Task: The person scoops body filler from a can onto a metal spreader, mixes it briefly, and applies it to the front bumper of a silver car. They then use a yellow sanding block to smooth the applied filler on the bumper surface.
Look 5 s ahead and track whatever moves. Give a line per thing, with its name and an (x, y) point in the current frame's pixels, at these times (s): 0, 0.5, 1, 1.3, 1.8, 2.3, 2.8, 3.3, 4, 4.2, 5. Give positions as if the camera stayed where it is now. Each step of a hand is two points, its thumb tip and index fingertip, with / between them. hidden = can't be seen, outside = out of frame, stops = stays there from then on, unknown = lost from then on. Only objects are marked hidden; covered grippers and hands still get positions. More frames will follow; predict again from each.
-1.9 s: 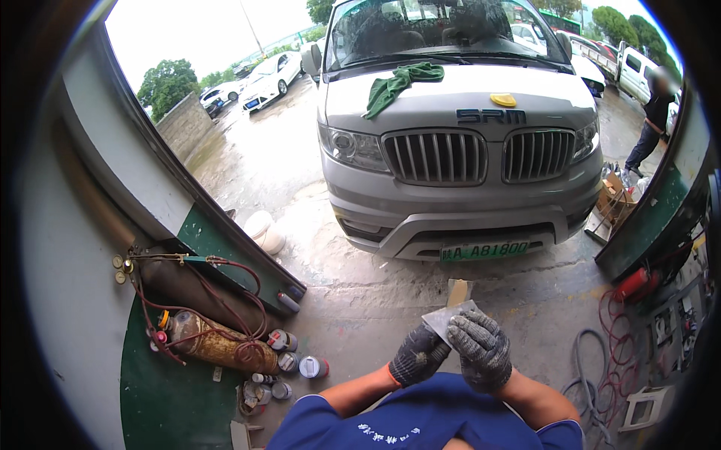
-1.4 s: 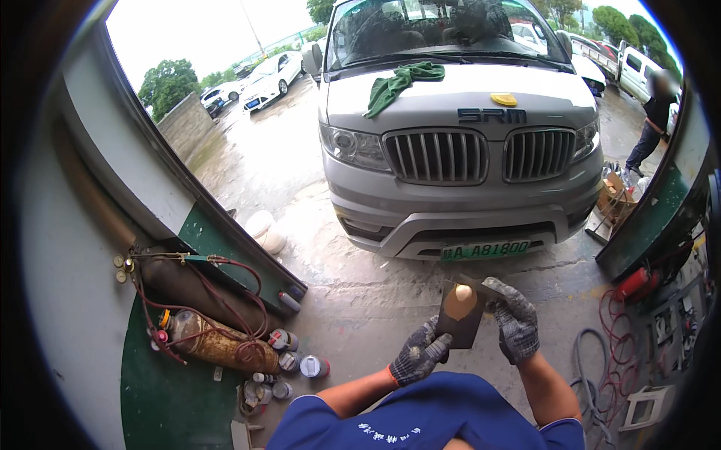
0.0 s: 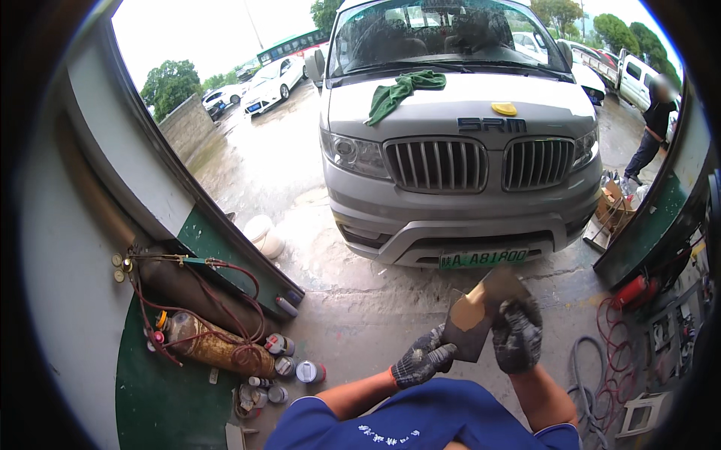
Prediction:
metal filler spreader: (466, 327) (451, 302) (457, 316) (447, 306) (458, 329) (455, 329) (444, 313) (443, 338) (442, 337) (445, 308) (440, 311)
metal filler spreader: (502, 292) (450, 335) (480, 298) (464, 322) (469, 306) (492, 293) (445, 337) (464, 310) (466, 308) (449, 330) (456, 332)
left hand: (453, 348)/(462, 337) (445, 344)/(451, 329) (451, 345)/(456, 330) (446, 340)/(451, 324) (458, 345)/(463, 326) (447, 349)/(451, 342) (442, 349)/(445, 337) (442, 352)/(446, 338) (441, 350)/(445, 342) stops
right hand: (509, 305)/(515, 279) (467, 346)/(455, 336) (491, 316)/(486, 299) (479, 338)/(473, 324) (480, 329)/(475, 310) (497, 308)/(499, 286) (462, 356)/(454, 339) (472, 335)/(467, 312) (477, 330)/(471, 313) (459, 354)/(448, 341) (472, 344)/(469, 324)

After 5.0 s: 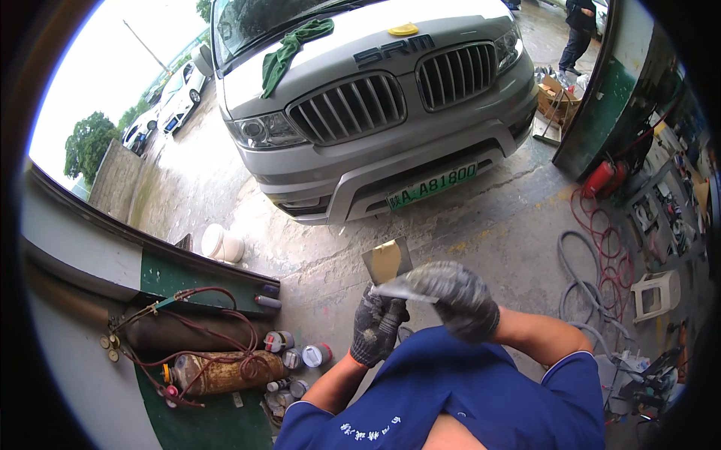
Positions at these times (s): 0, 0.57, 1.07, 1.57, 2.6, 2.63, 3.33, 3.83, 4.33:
metal filler spreader: (389, 265) (392, 275) (407, 296) (403, 301) (390, 291) (389, 285) (364, 286) (396, 303) (393, 292)
metal filler spreader: (403, 290) (448, 236) (428, 259) (417, 272) (413, 279) (418, 271) (438, 243) (411, 257) (405, 266)
left hand: (399, 305)/(403, 292) (406, 305)/(408, 293) (411, 308)/(414, 283) (414, 314)/(413, 289) (386, 298)/(391, 295) (387, 299)/(392, 297) (368, 293)/(379, 312) (397, 313)/(407, 319) (387, 302)/(392, 292)
right hand: (428, 296)/(413, 279) (455, 229)/(449, 214) (438, 249)/(434, 233) (434, 256)/(429, 242) (427, 284)/(424, 272) (432, 274)/(428, 260) (451, 243)/(435, 231) (423, 252)/(417, 231) (426, 284)/(414, 258)

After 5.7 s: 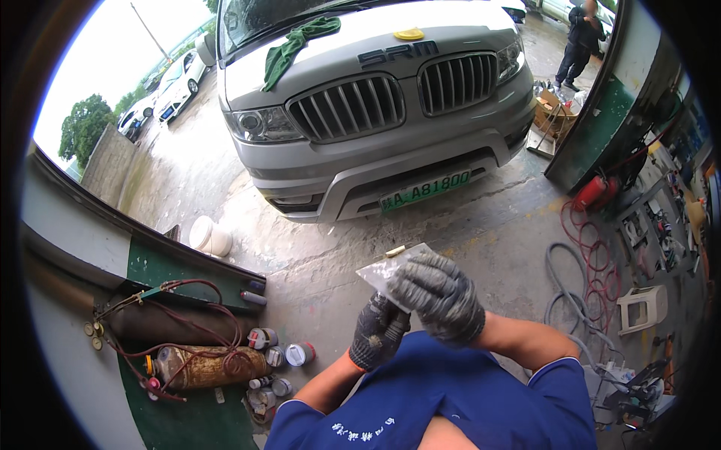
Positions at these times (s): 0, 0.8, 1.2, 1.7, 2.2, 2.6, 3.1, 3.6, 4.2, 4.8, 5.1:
metal filler spreader: (394, 252) (393, 251) (419, 284) (401, 255) (411, 273) (395, 265) (410, 280) (421, 283) (368, 261) (443, 253) (477, 248)
metal filler spreader: (394, 276) (393, 278) (436, 232) (398, 289) (428, 237) (431, 261) (412, 259) (450, 233) (389, 297) (493, 246) (540, 236)
left hand: (402, 309)/(404, 294) (406, 306)/(408, 294) (406, 306)/(413, 298) (407, 301)/(409, 284) (406, 301)/(410, 286) (401, 296)/(405, 281) (410, 303)/(414, 287) (411, 305)/(418, 295) (386, 302)/(386, 300) (445, 281)/(441, 288) (483, 270)/(479, 277)
right hand: (419, 296)/(399, 279) (413, 303)/(391, 290) (447, 253)/(441, 227) (425, 303)/(404, 295) (444, 260)/(427, 241) (446, 277)/(436, 261) (435, 277)/(416, 261) (458, 254)/(455, 221) (414, 297)/(399, 286) (480, 274)/(483, 253) (547, 257)/(549, 238)

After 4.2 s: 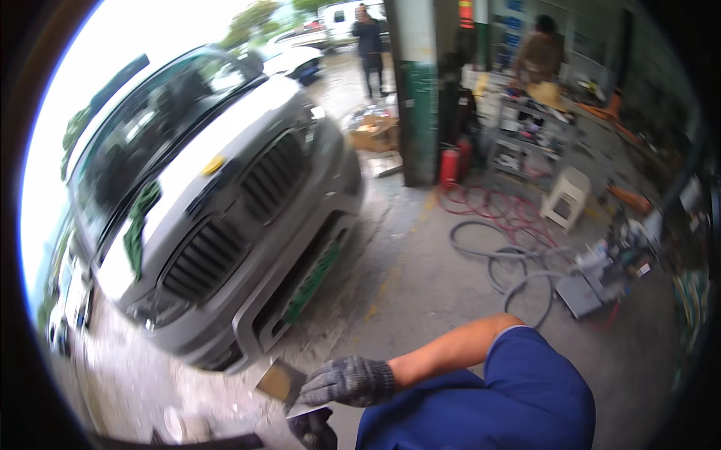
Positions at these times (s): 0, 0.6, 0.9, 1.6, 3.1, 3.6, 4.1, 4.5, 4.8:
metal filler spreader: (282, 382) (330, 341) (354, 319) (443, 221) (416, 161) (420, 177) (387, 181) (397, 194) (380, 179)
metal filler spreader: (308, 403) (347, 321) (385, 281) (452, 226) (414, 136) (414, 136) (405, 175) (390, 159) (395, 164)
left hand: (318, 403)/(318, 401) (347, 360)/(351, 365) (372, 331)/(375, 336) (444, 253)/(443, 243) (423, 169)/(420, 164) (427, 185)/(423, 184) (416, 195)/(408, 195) (406, 198)/(404, 203) (414, 197)/(406, 192)
right hand: (328, 390)/(306, 392) (355, 346)/(339, 334) (408, 288)/(394, 275) (462, 243)/(455, 225) (428, 144)/(420, 130) (425, 141)/(415, 131) (422, 183)/(409, 171) (406, 160)/(392, 153) (414, 174)/(399, 163)

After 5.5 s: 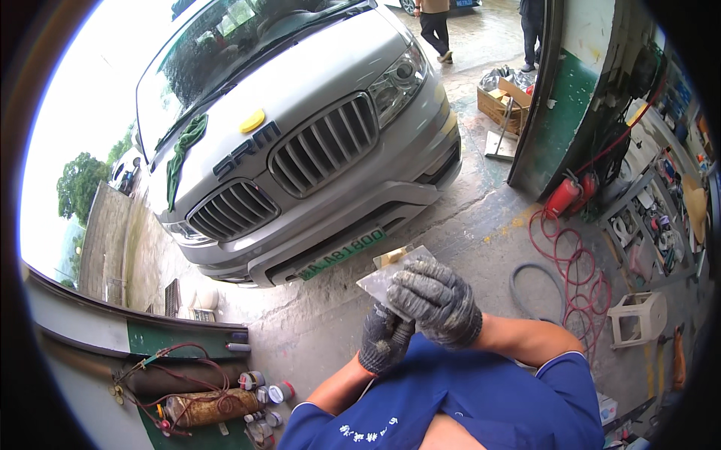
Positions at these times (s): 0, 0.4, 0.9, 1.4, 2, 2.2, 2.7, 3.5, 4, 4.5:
metal filler spreader: (391, 259) (411, 292) (409, 278) (452, 271) (501, 274) (486, 217) (494, 172) (536, 118) (557, 114) (518, 99)
metal filler spreader: (394, 281) (440, 238) (443, 247) (495, 236) (524, 238) (558, 201) (520, 138) (542, 88) (537, 82) (519, 82)
left hand: (408, 315)/(408, 299) (405, 312)/(408, 305) (425, 306)/(425, 297) (458, 305)/(461, 287) (501, 272)/(501, 259) (490, 228)/(495, 241) (500, 171)/(504, 181) (529, 118)/(528, 127) (550, 110)/(546, 117) (526, 107)/(522, 102)
right hand: (416, 306)/(396, 291) (453, 257)/(451, 235) (451, 247)/(449, 233) (498, 236)/(494, 219) (539, 235)/(536, 218) (563, 206)/(560, 197) (528, 136)/(524, 128) (542, 83)/(535, 79) (537, 76)/(526, 81) (521, 80)/(519, 81)

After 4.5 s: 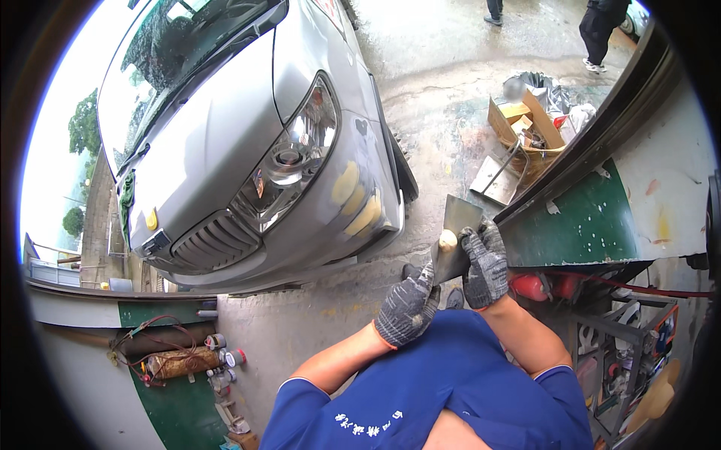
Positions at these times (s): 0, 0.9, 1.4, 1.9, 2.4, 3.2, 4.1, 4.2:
metal filler spreader: (435, 268) (386, 216) (420, 177) (381, 150) (360, 146) (338, 166) (378, 221) (378, 220)
metal filler spreader: (457, 234) (410, 153) (385, 124) (389, 93) (385, 105) (397, 121) (368, 137) (367, 137)
left hand: (437, 289)/(436, 277) (367, 227)/(383, 213) (401, 193)/(407, 186) (383, 165)/(379, 155) (373, 162)/(364, 157) (352, 176)/(344, 175) (382, 224)/(385, 229) (382, 223)/(385, 229)
right hand: (463, 234)/(463, 227) (402, 145)/(401, 131) (376, 112)/(366, 124) (398, 100)/(394, 86) (397, 121)/(385, 98) (403, 119)/(396, 118) (373, 149)/(366, 134) (373, 149)/(365, 134)

